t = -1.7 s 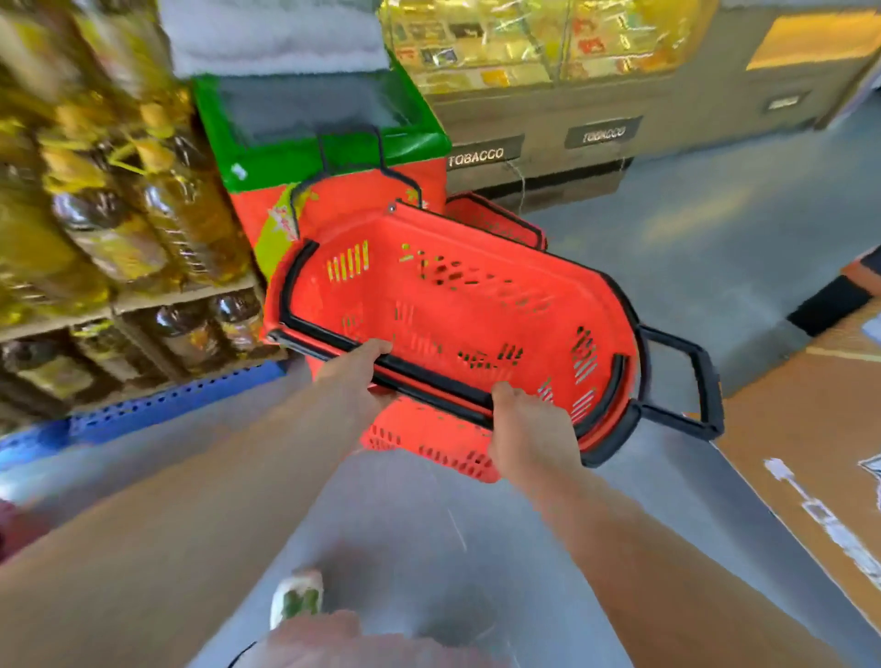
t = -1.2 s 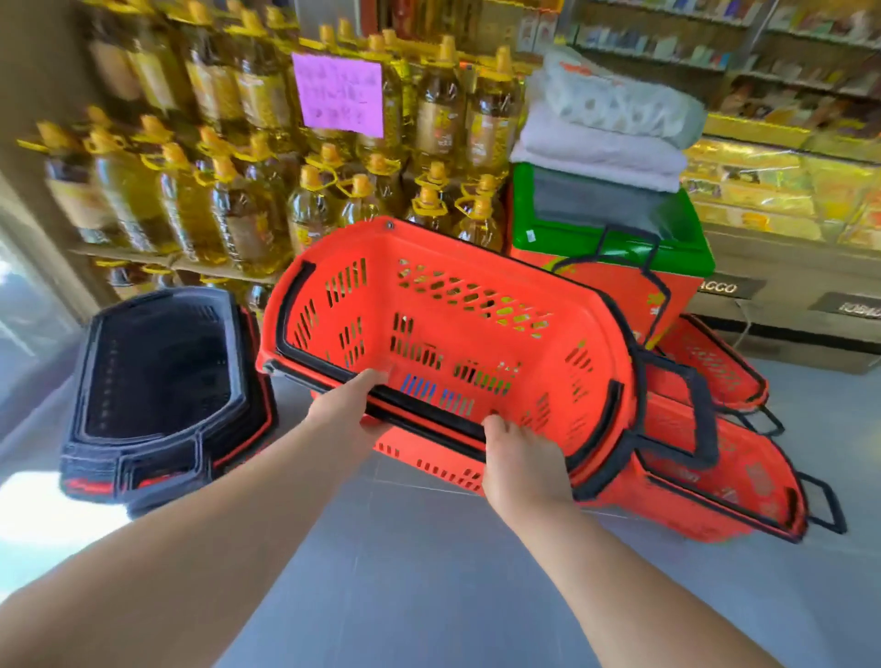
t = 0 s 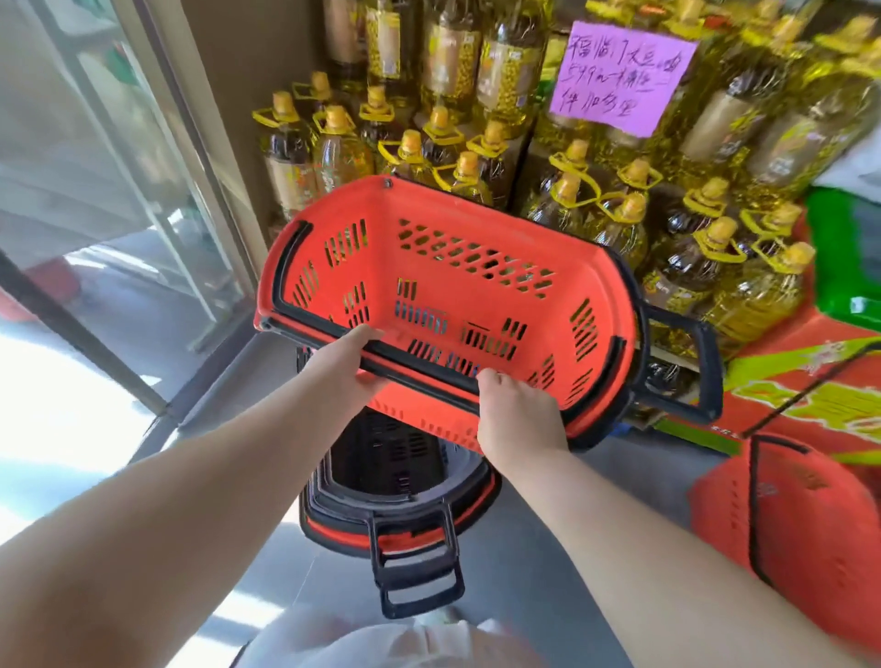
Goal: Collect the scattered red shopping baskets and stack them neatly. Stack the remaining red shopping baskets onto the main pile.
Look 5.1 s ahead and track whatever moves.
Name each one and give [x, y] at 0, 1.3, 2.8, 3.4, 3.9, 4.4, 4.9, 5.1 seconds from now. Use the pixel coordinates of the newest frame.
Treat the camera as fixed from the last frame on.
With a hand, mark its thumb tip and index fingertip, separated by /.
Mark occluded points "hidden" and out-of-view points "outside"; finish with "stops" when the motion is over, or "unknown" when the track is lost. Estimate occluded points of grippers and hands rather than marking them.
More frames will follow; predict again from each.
red shopping basket with black handles: [452, 310] [309, 263] [350, 367] [481, 417] hidden hidden hidden hidden
left hand: [382, 337]/[377, 343] [323, 255]/[308, 260] [420, 425]/[432, 406] [825, 616]/[822, 575] outside outside outside outside
right hand: [502, 406]/[487, 393] [334, 379]/[344, 363] [422, 522]/[443, 508] outside outside outside outside outside

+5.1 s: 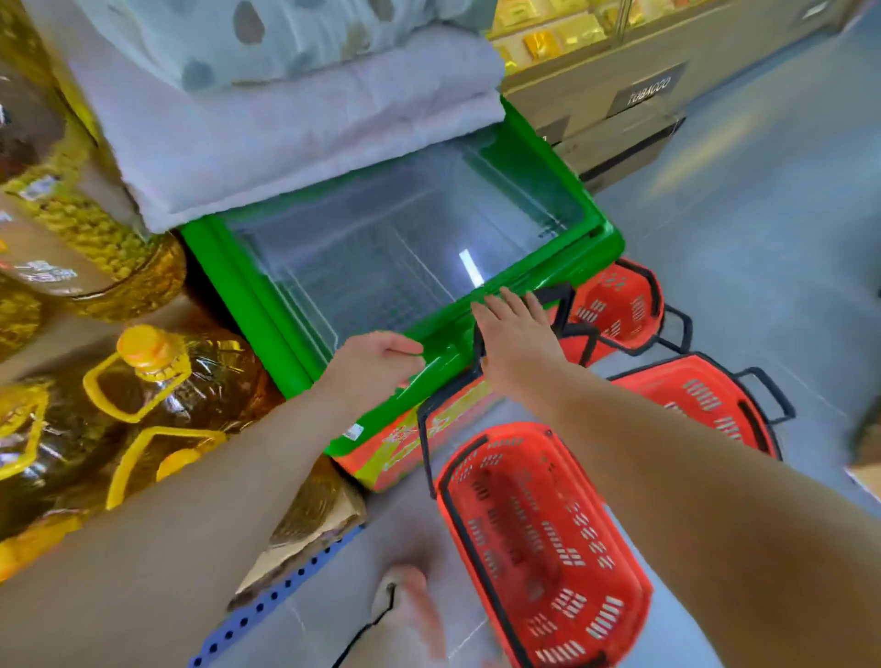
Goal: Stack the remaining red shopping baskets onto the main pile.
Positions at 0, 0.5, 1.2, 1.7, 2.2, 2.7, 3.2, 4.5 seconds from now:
red shopping basket with black handles: [540, 544] [528, 551] [516, 504] [508, 485] [519, 492] [534, 546] [588, 525] outside
left hand: [419, 363]/[423, 352] [506, 429]/[507, 425] [522, 658]/[525, 634] [478, 625]/[502, 590] [496, 608]/[511, 591] [524, 570]/[481, 506] [559, 570]/[538, 541] outside
right hand: [488, 348]/[474, 296] [562, 454]/[569, 431] outside outside [500, 655]/[535, 624] [553, 657]/[554, 641] outside outside

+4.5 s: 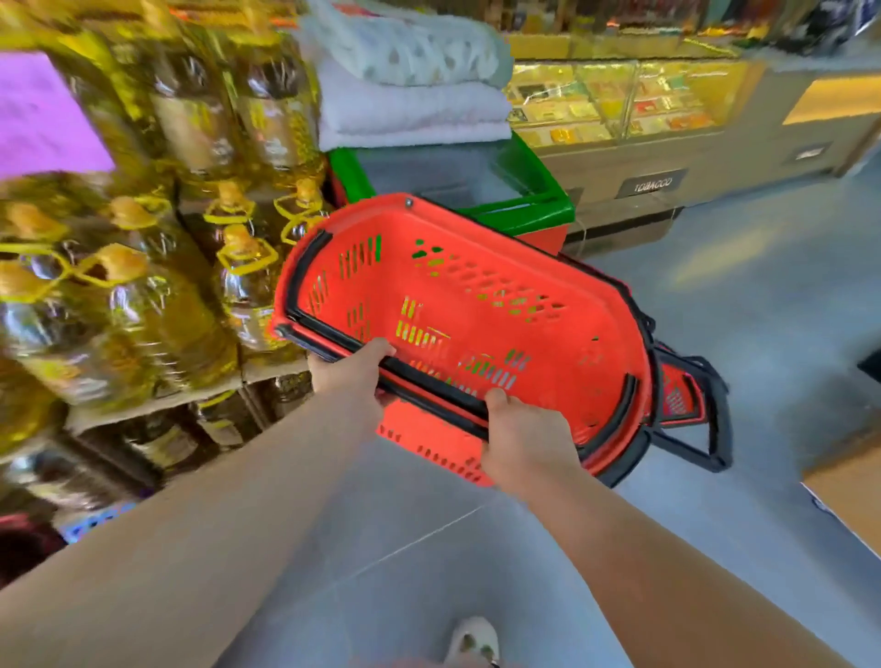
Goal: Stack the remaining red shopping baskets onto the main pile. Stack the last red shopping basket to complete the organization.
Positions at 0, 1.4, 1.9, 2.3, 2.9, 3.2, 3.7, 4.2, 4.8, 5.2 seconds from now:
red shopping basket with black handles: [461, 337] outside outside outside outside outside outside stops
left hand: [395, 347]/[356, 341] outside outside outside outside outside outside outside [558, 557]/[568, 527] [643, 387]/[651, 383]
right hand: [489, 434]/[491, 406] outside outside unknown

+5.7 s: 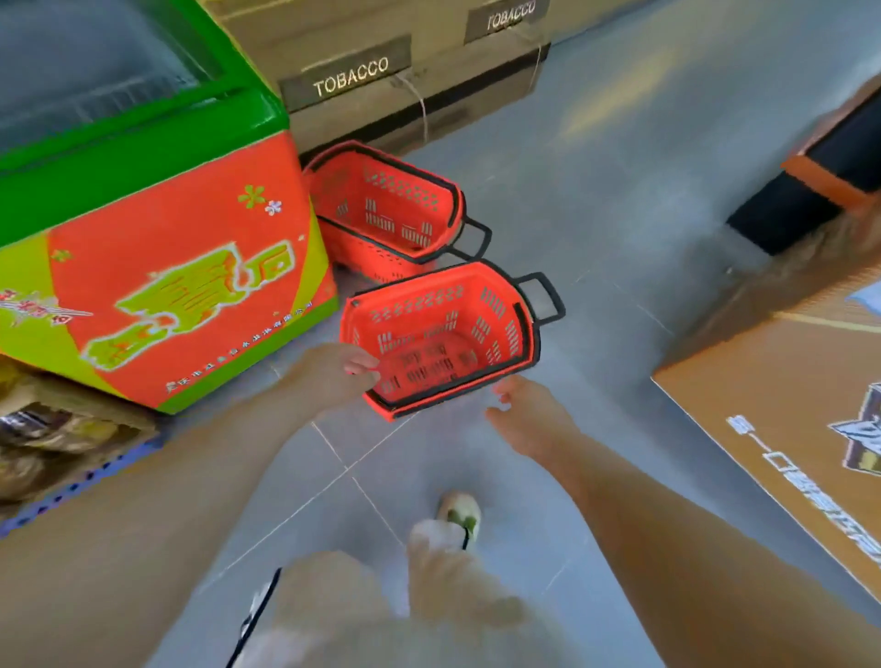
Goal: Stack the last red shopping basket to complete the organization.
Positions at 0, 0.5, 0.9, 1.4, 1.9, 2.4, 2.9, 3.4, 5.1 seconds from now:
red shopping basket with black handles: [438, 337] [438, 337] [445, 334] [435, 351] [437, 338] [419, 297] [275, 404] outside hidden
left hand: [376, 371]/[378, 362] [409, 370]/[409, 371] [400, 406]/[398, 415] [411, 370]/[405, 375] [409, 343]/[404, 346] [376, 319]/[374, 323] [249, 544]/[233, 565] unknown
right hand: [492, 408]/[494, 392] [472, 393]/[474, 357] [469, 397]/[464, 378] [421, 401]/[426, 386] [455, 390]/[458, 371] [472, 359]/[465, 340] [457, 509]/[421, 480] outside unknown

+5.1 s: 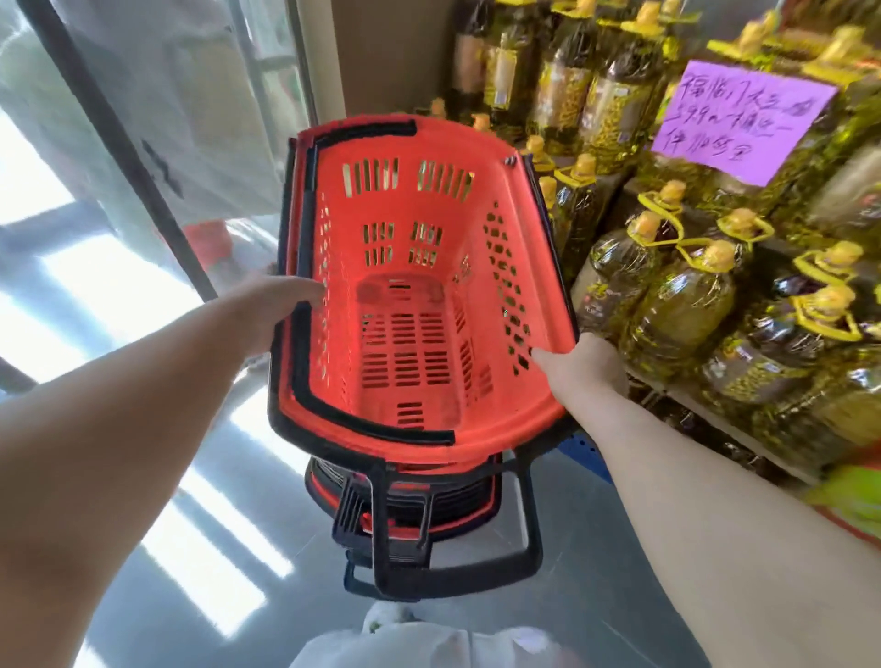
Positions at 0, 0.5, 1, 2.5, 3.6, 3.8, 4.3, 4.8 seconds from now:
red shopping basket with black handles: [420, 296] [413, 327] [415, 357] hidden hidden hidden hidden hidden
left hand: [336, 305]/[322, 298] [349, 328]/[324, 298] [349, 398]/[343, 365] outside outside outside outside outside
right hand: [535, 345]/[566, 354] [510, 380]/[532, 394] [478, 445]/[499, 421] outside outside outside outside outside

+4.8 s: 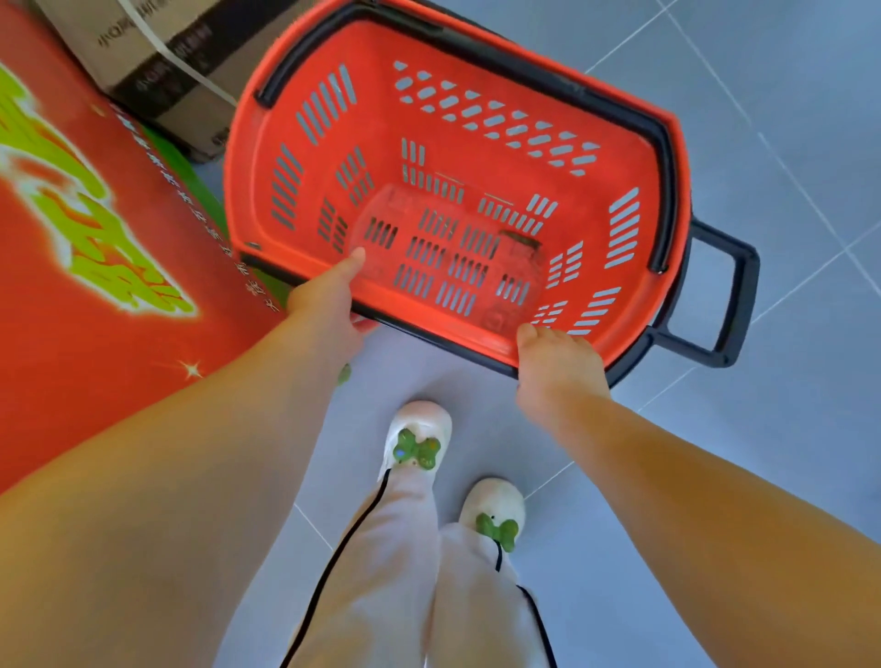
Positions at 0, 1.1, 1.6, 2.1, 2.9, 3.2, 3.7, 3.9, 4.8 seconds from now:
red shopping basket with black handles: [457, 193] outside outside outside hidden hidden hidden hidden hidden

